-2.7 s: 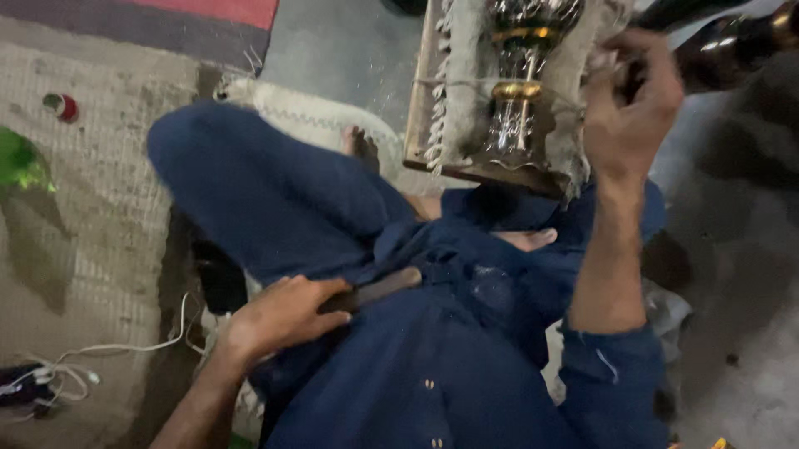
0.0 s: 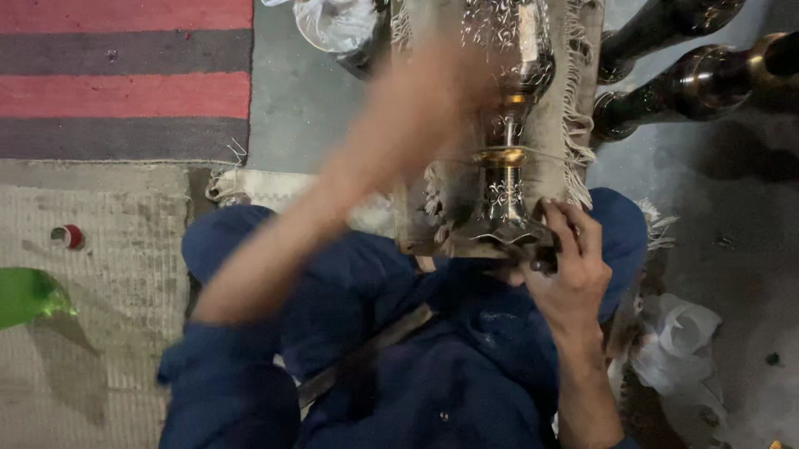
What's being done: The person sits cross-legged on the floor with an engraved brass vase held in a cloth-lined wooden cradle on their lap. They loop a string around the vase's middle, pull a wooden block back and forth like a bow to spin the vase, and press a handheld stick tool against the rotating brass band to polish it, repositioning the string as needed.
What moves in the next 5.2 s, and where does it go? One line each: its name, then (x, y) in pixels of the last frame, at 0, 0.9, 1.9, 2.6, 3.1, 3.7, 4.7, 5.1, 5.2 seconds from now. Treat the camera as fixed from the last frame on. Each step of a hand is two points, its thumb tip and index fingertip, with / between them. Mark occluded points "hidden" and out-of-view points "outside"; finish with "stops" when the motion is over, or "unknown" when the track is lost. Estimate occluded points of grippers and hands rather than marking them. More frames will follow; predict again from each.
long wooden block: (366, 352) (366, 352) (366, 352) (338, 337) (349, 147) (375, 102) (390, 79) (388, 71) (359, 73)
thin metal chisel tool: (531, 256) (557, 239) (671, 144) (601, 56) (547, 81) (525, 85) (509, 88) stops
engraved black and brass vase: (506, 69) (494, 51) (503, 75) stops
left hand: (506, 176)/(540, 115) (498, 215)/(520, 201) (384, 277)/(385, 265) (315, 360)/(328, 345) (361, 214)/(343, 168) (339, 170)/(330, 103) (328, 97)/(348, 58) (337, 83)/(350, 47) (332, 78)/(352, 44)
right hand: (522, 247)/(544, 207) (587, 222)/(578, 203) (659, 140)/(660, 137) (582, 74)/(597, 48) (517, 95)/(537, 79) (522, 100)/(529, 75) (502, 94)/(500, 68) (516, 99)/(507, 69) (512, 96)/(510, 65)

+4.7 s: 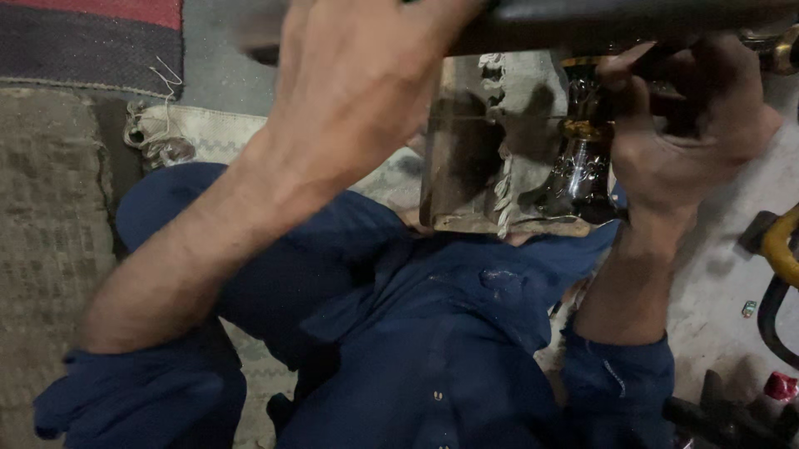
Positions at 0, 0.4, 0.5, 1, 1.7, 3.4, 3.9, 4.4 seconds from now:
long wooden block: (537, 22) (548, 10) (500, 4) outside outside outside outside outside
thin metal chisel tool: (649, 57) (655, 53) (656, 57) (664, 44) (689, 47) (672, 46) (673, 50) (683, 52)
left hand: (405, 28)/outside (432, 10)/outside (426, 2)/outside outside (468, 20)/outside outside unknown
right hand: (622, 60)/(664, 31) (642, 70)/(672, 35) (639, 66)/(673, 30) (642, 56)/(698, 10) (655, 51)/(715, 16) (639, 57)/(694, 26) (640, 57)/(684, 39) (649, 58)/(709, 27)

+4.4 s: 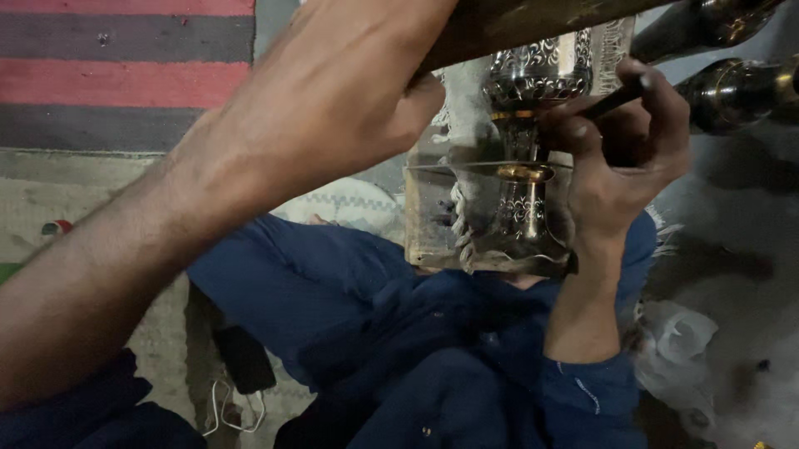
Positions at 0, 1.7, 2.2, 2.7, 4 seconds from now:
long wooden block: (499, 25) outside outside outside (348, 242)
thin metal chisel tool: (605, 102) (593, 97) (606, 94) (598, 101) (693, 157)
left hand: (416, 66)/outside outside outside outside (544, 281)/(556, 257)
right hand: (575, 111)/(624, 79) (571, 106)/(607, 76) (580, 100)/(621, 67) (574, 108)/(623, 75) (663, 157)/(702, 140)

